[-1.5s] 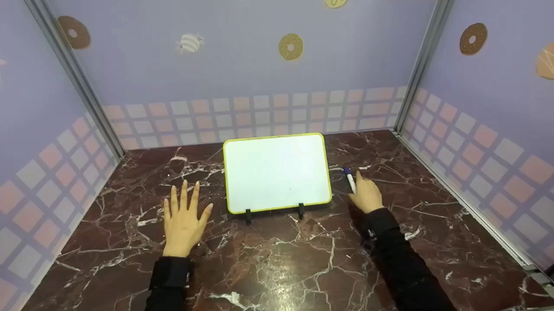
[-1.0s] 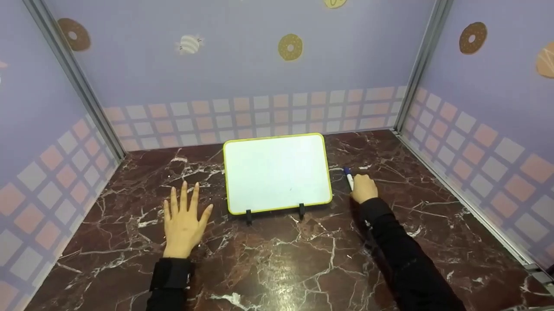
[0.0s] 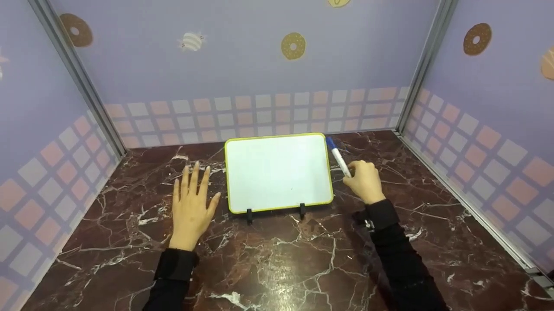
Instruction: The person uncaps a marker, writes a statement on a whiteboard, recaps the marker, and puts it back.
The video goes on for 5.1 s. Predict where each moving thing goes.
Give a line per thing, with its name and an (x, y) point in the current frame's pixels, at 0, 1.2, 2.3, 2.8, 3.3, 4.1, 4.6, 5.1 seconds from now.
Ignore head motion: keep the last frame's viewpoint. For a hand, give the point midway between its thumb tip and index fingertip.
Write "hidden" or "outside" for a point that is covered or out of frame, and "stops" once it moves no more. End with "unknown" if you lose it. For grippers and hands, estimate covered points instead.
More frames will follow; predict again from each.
white marker with blue end: (342, 164) (288, 188) (293, 179) (292, 182) (291, 183) (291, 184) (286, 187) (285, 194)
blue marker cap: (331, 143) (263, 188) (207, 179) hidden hidden hidden (194, 214) (194, 214)
left hand: (211, 177) (264, 186) (208, 177) (189, 195) (193, 205) (197, 188) (264, 179) (275, 193)
right hand: (343, 170) (296, 185) (305, 178) (304, 180) (303, 181) (302, 182) (298, 184) (292, 189)

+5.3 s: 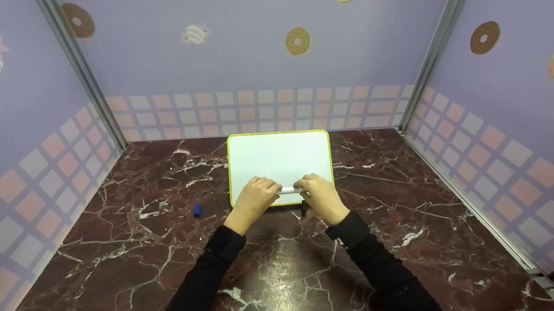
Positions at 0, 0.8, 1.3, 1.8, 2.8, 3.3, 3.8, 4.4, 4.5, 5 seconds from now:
white marker with blue end: (287, 190) (289, 180) (295, 184) (294, 181) (259, 170) (260, 170) (261, 177) (262, 174) (263, 174) (265, 169)
left hand: (277, 189) (276, 179) (280, 184) (247, 160) (229, 179) stops
right hand: (294, 186) (293, 171) (286, 180) (290, 174) (250, 165) (251, 166) (252, 172) (253, 169) (255, 169) (256, 164)

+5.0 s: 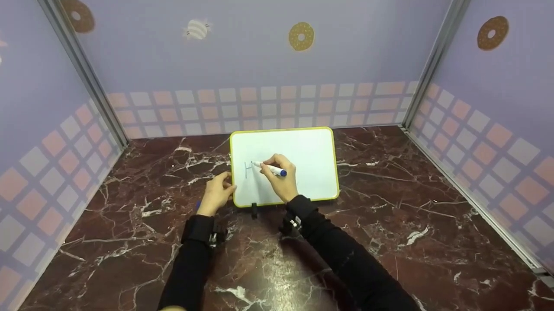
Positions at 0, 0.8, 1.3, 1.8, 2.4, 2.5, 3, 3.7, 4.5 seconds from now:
white marker with blue end: (269, 168) (269, 178) (272, 175) (274, 173) (276, 178) (276, 178) (279, 167) (281, 175) (286, 166)
right hand: (260, 162) (261, 173) (264, 170) (264, 167) (266, 173) (267, 173) (270, 162) (273, 170) (277, 161)

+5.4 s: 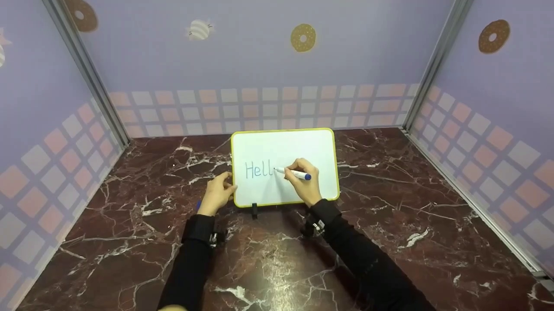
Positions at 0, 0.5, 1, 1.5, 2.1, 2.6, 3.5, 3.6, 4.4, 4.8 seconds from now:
white marker with blue end: (293, 173) (294, 173) (289, 171) (305, 169) (305, 170) (307, 168) (312, 168) (313, 169) (314, 171) (319, 169)
right hand: (284, 167) (286, 168) (282, 166) (297, 163) (299, 165) (301, 163) (306, 162) (308, 163) (310, 166) (314, 162)

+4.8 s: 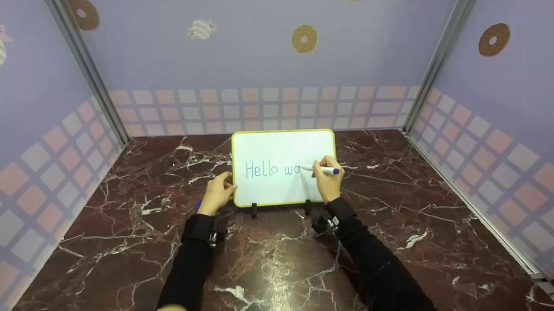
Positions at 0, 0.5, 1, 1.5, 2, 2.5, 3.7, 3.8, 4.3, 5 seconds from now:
white marker with blue end: (319, 169) (320, 170) (323, 172) (323, 169) (328, 165) (327, 167) (333, 170) (334, 169) (334, 163) (337, 169)
right hand: (314, 162) (315, 163) (319, 166) (318, 163) (323, 158) (321, 162) (329, 164) (331, 164) (329, 157) (334, 164)

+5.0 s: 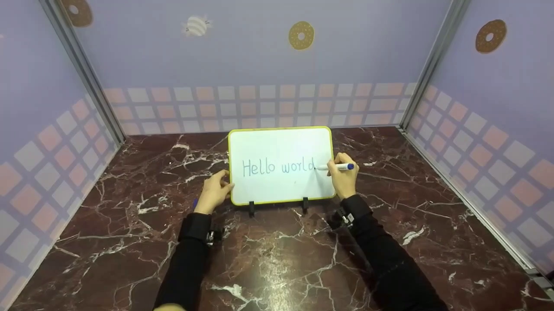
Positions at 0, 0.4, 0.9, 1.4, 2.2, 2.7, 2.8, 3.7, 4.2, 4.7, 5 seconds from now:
white marker with blue end: (334, 167) (338, 165) (338, 162) (340, 167) (343, 166) (348, 161) (347, 162) (341, 163) (326, 167) (313, 174) (309, 177)
blue marker cap: (196, 203) (196, 203) (196, 203) (196, 203) (196, 203) (196, 203) (196, 203) (210, 176) (250, 170) (271, 176) (277, 179)
left hand: (230, 176) (230, 176) (230, 176) (230, 176) (230, 176) (198, 187) (196, 192) (210, 173) (252, 166) (271, 173) (277, 175)
right hand: (331, 162) (334, 158) (333, 156) (336, 161) (340, 160) (346, 155) (345, 155) (339, 155) (323, 161) (309, 167) (305, 169)

